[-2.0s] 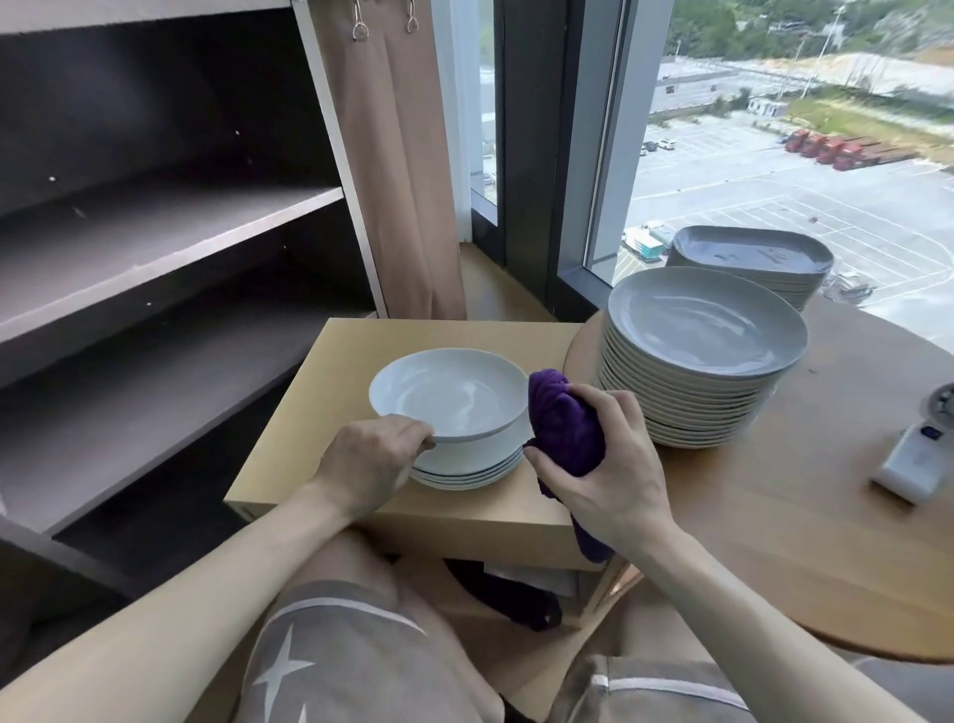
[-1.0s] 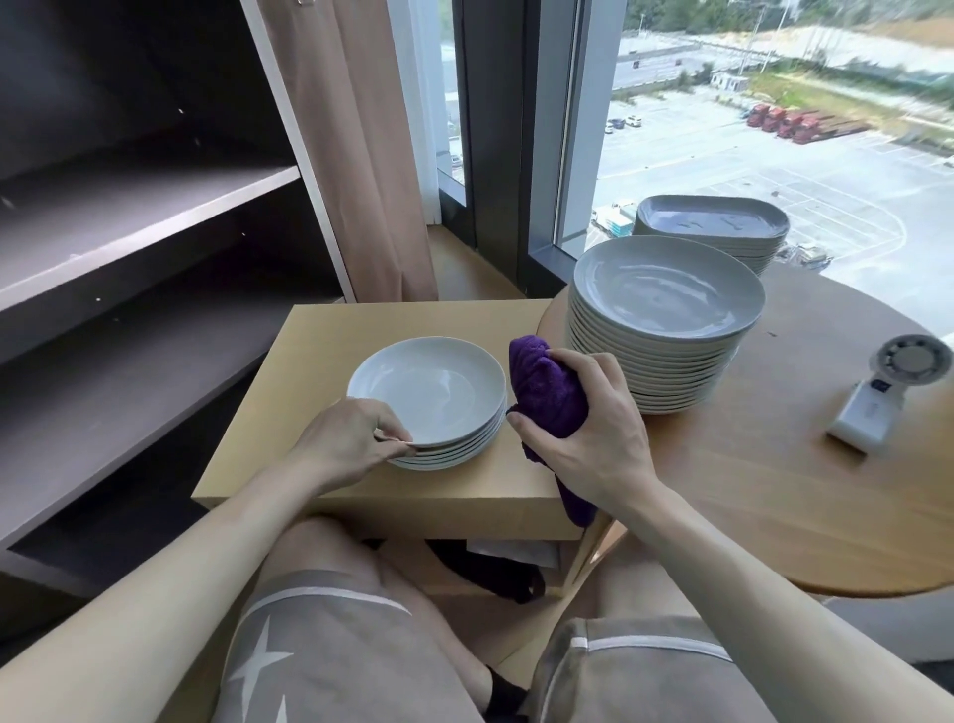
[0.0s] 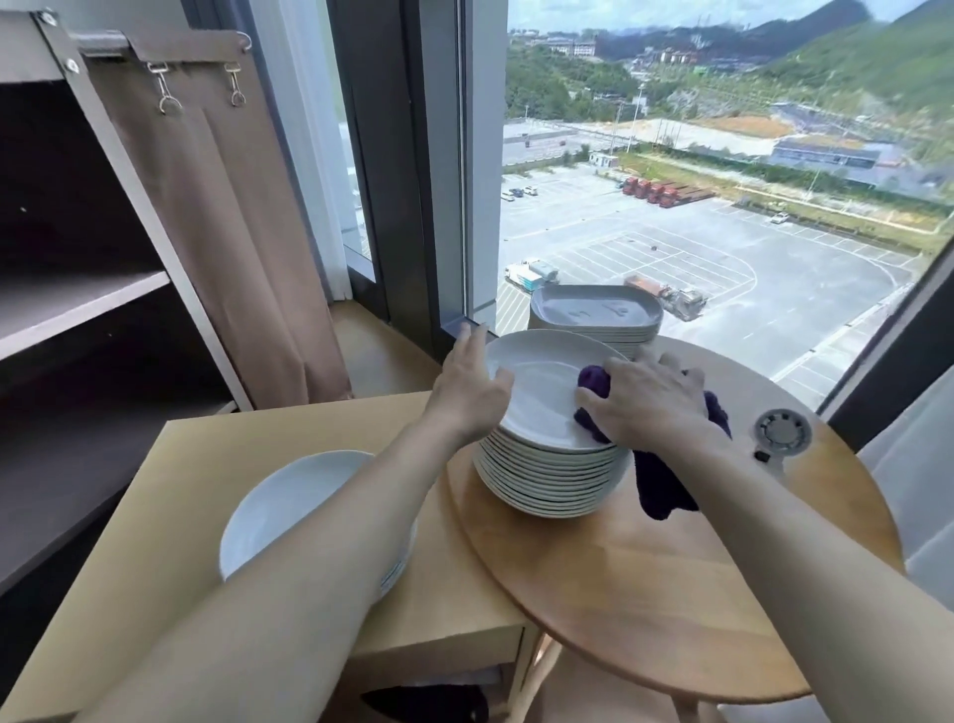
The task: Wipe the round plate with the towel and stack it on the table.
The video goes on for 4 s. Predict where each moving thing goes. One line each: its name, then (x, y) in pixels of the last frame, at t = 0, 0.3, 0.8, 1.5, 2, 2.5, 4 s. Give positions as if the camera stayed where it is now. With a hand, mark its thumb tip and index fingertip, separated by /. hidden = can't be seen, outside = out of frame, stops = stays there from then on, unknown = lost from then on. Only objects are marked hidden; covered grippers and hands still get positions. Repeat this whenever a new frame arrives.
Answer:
purple towel: (656, 444) (672, 402) (623, 375) (607, 435) (651, 378) (602, 386) (607, 374)
left hand: (504, 367)/(482, 325) (489, 376)/(475, 346) (488, 358)/(491, 347) (478, 383)/(491, 354) (482, 383)/(488, 353) (498, 353)/(490, 349) (492, 357)/(487, 346)
right hand: (582, 388)/(609, 390) (573, 369)/(587, 361) (544, 342)/(547, 344) (555, 399)/(562, 405) (578, 355)/(579, 333) (500, 356)/(494, 352) (518, 354)/(516, 344)

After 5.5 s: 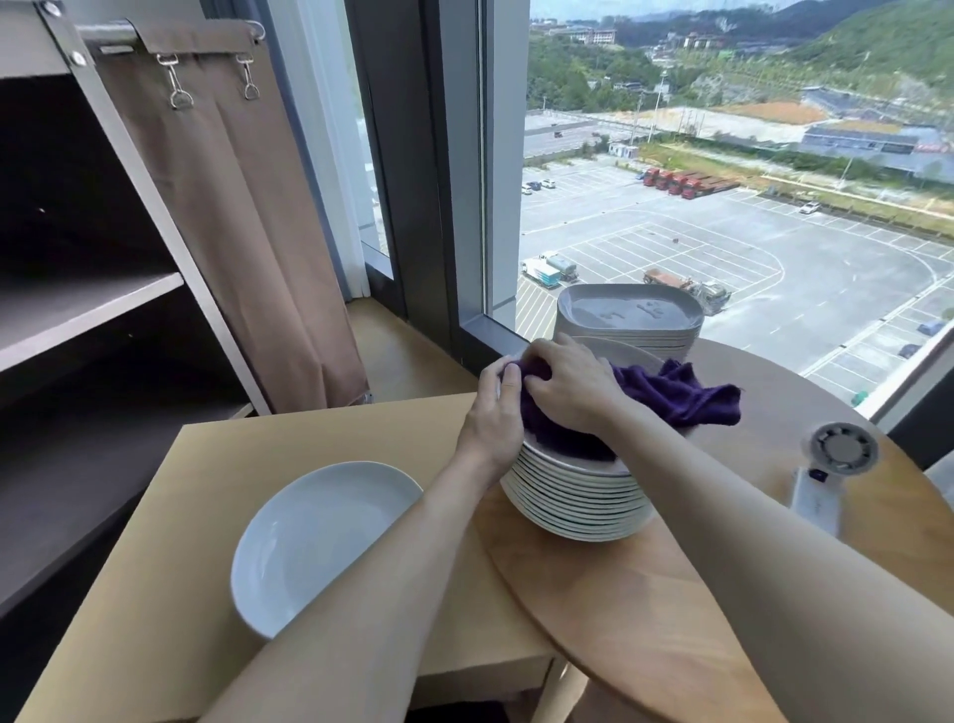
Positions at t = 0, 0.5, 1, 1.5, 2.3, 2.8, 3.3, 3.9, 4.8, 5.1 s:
purple towel: (634, 397) (664, 461) (687, 381) (653, 378) (649, 432) (687, 407) (686, 437) (693, 513) (691, 513) (672, 528)
round white plate: (581, 408) (583, 401) (584, 403) (581, 408) (588, 400) (583, 401) (576, 400) (596, 403) (595, 398) (560, 390)
left hand: (513, 363)/(522, 360) (515, 406)/(519, 361) (513, 401)/(514, 359) (514, 381)/(512, 356) (509, 385)/(512, 354) (510, 390)/(523, 363) (508, 390)/(502, 360) (586, 467)/(597, 456) (554, 441)/(573, 447) (513, 420)/(535, 441)
right hand: (525, 375)/(520, 366) (603, 423)/(611, 423) (599, 360)/(610, 349) (557, 359)/(567, 352) (539, 418)/(548, 409) (591, 392)/(620, 371) (659, 400)/(680, 374) (689, 461)/(707, 433) (688, 463)/(709, 437) (659, 479)/(684, 448)

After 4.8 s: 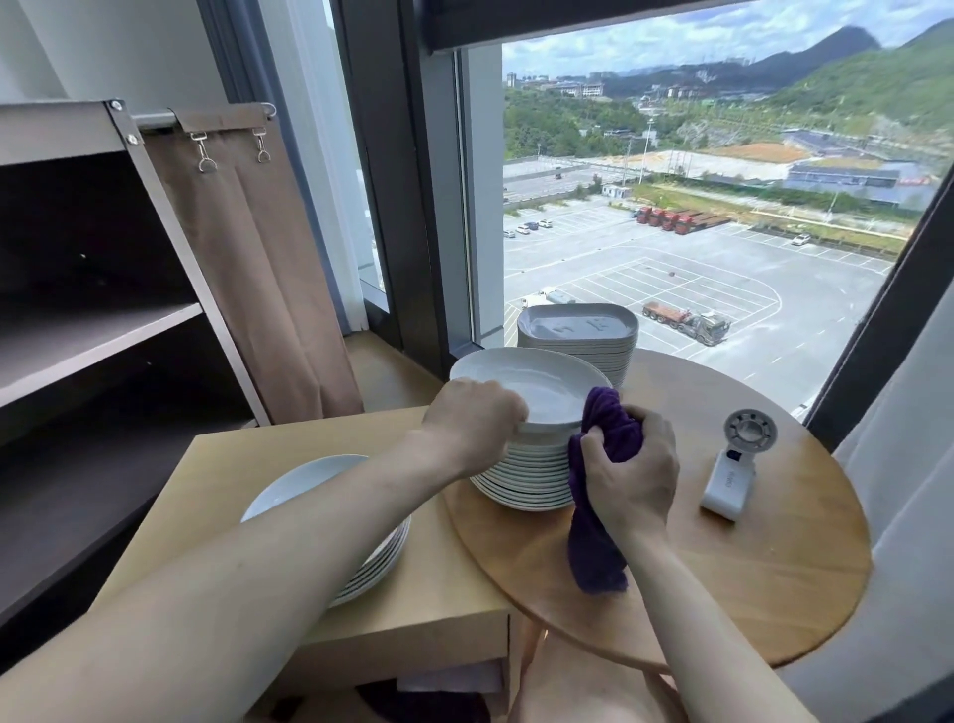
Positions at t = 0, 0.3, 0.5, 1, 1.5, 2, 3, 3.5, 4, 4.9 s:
purple towel: (601, 470) (578, 475) (539, 479) (437, 540) (434, 545) (437, 539) (600, 458) (598, 385) (577, 399) (622, 392)
round white plate: (531, 386) (498, 377) (453, 372) (326, 465) (318, 512) stops
round white plate: (537, 428) (537, 428) (537, 428) (537, 428) (537, 428) (537, 428) (525, 395) (527, 397) (524, 396) (532, 397)
left hand: (494, 417)/(512, 424) (457, 396)/(476, 415) (412, 404)/(426, 414) (253, 555)/(288, 541) (251, 596)/(276, 602) (307, 583)/(316, 579) (499, 405)/(473, 354) (499, 404)/(467, 354) (492, 386)/(471, 356) (473, 408)/(469, 359)
right hand: (595, 429)/(615, 411) (567, 437)/(588, 415) (522, 453)/(541, 427) (420, 545)/(433, 502) (419, 552)/(428, 510) (422, 547)/(430, 506) (554, 406)/(575, 393) (527, 367)/(541, 354) (488, 389)/(484, 374) (534, 370)/(557, 356)

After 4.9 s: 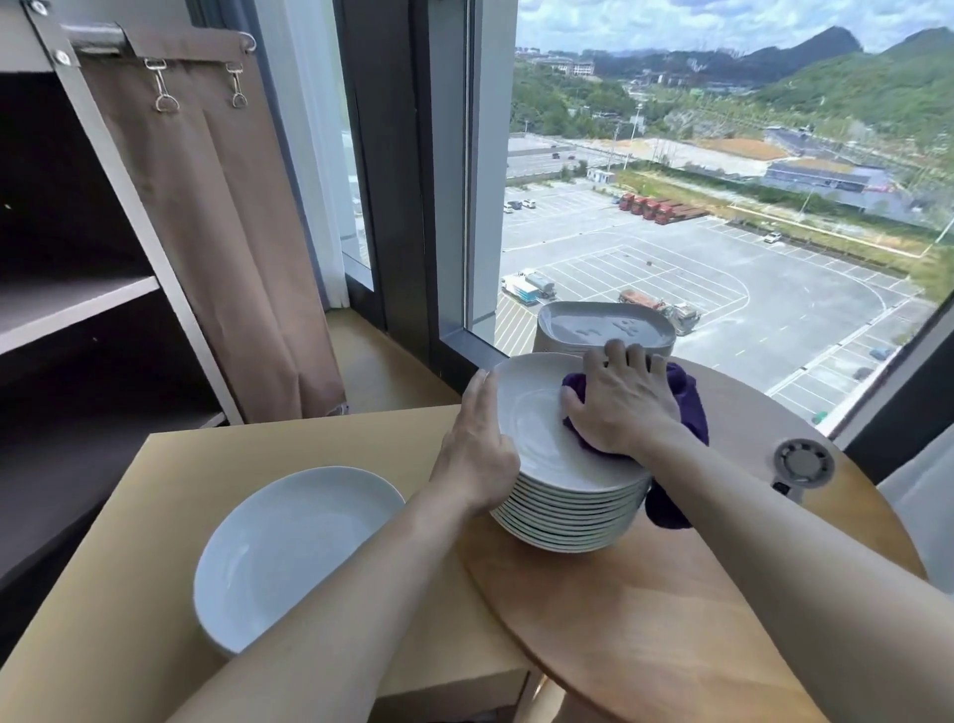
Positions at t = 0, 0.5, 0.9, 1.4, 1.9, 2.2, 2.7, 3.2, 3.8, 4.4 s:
purple towel: (671, 417) (635, 401) (605, 431) (626, 476) (658, 405) (616, 411) (608, 456) (686, 436) (641, 406) (616, 447)
left hand: (497, 431)/(491, 368) (519, 408)/(489, 367) (518, 403)/(488, 364) (500, 427)/(493, 371) (495, 438)/(480, 368) (511, 409)/(481, 363) (509, 406)/(483, 367) (495, 435)/(490, 373) (505, 410)/(483, 369) (508, 402)/(484, 367)
right hand: (567, 384)/(591, 368) (535, 375)/(552, 366) (517, 409)/(496, 398) (577, 445)/(564, 442) (572, 394)/(570, 372) (523, 387)/(505, 375) (535, 443)/(519, 435) (592, 404)/(604, 390) (548, 382)/(553, 363) (518, 432)/(511, 426)

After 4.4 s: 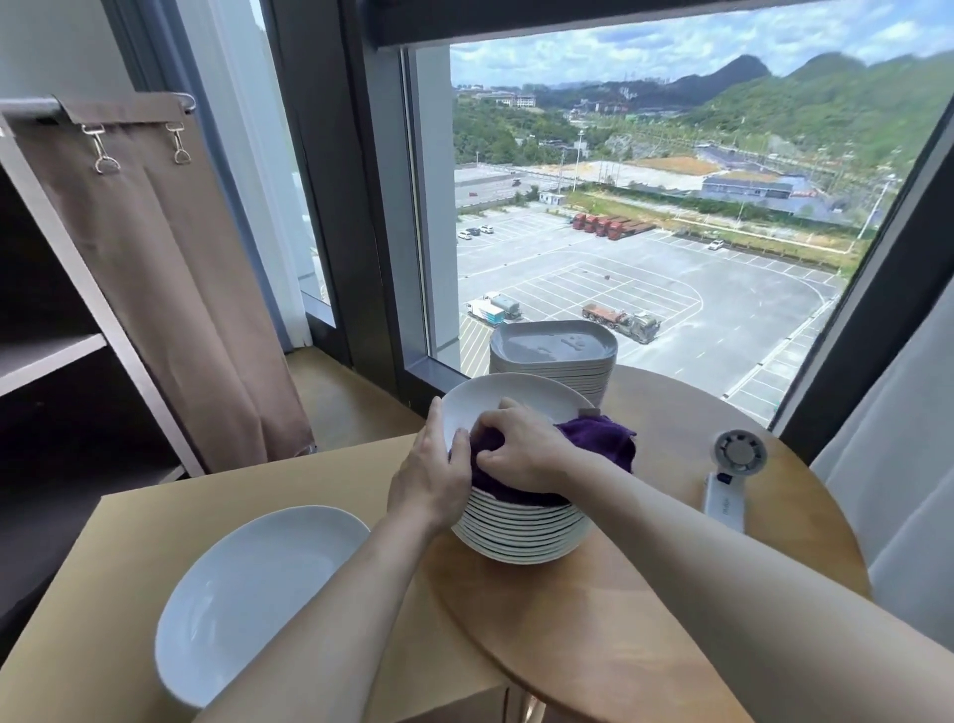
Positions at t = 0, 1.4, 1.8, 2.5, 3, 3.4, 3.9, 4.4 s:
purple towel: (566, 455) (580, 455) (544, 457) (603, 521) (606, 524) (602, 522) (581, 526) (467, 610)
round white plate: (517, 432) (518, 432) (521, 433) (527, 433) (527, 435) (525, 439) (481, 422) (320, 504)
left hand: (462, 423)/(438, 392) (456, 449)/(439, 400) (447, 453)/(437, 397) (516, 486)/(507, 449) (523, 486)/(529, 492) (508, 503)/(511, 501) (436, 468)/(451, 470) (246, 610)/(271, 602)
right hand: (475, 451)/(468, 446) (472, 459)/(481, 436) (517, 449)/(532, 451) (604, 492)/(605, 472) (605, 492)/(606, 470) (600, 493)/(604, 472) (580, 508)/(586, 481) (463, 607)/(463, 561)

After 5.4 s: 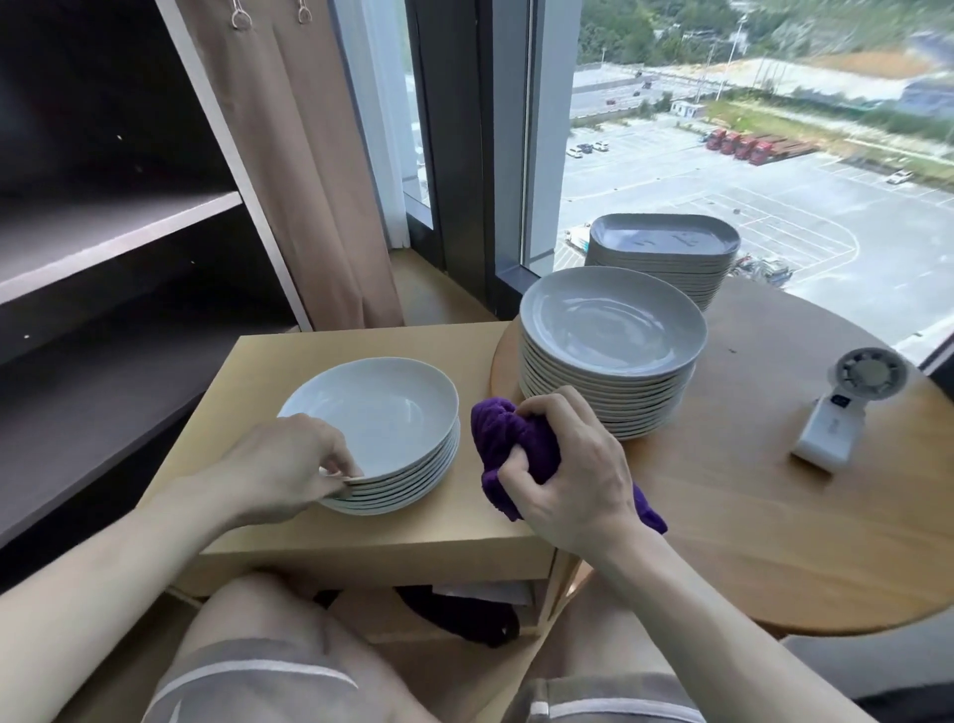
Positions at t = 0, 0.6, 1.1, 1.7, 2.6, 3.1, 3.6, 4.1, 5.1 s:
purple towel: (519, 450) (677, 382) (689, 375) (685, 315) (701, 375) (696, 316) (673, 337) (719, 337) (663, 339)
left hand: (346, 478)/(352, 484) (505, 364)/(499, 333) (591, 316)/(554, 264) (576, 304)/(550, 262) (569, 308)/(555, 267) (569, 302)/(551, 265) (574, 282)/(548, 264) (553, 319)/(549, 264) (566, 289)/(548, 266)
right hand: (511, 448)/(517, 420) (669, 308)/(677, 302) (637, 314)/(649, 310) (592, 285)/(584, 282) (632, 321)/(647, 322) (583, 285)/(595, 280) (552, 334)/(559, 329) (644, 297)/(658, 291) (556, 340)/(561, 338)

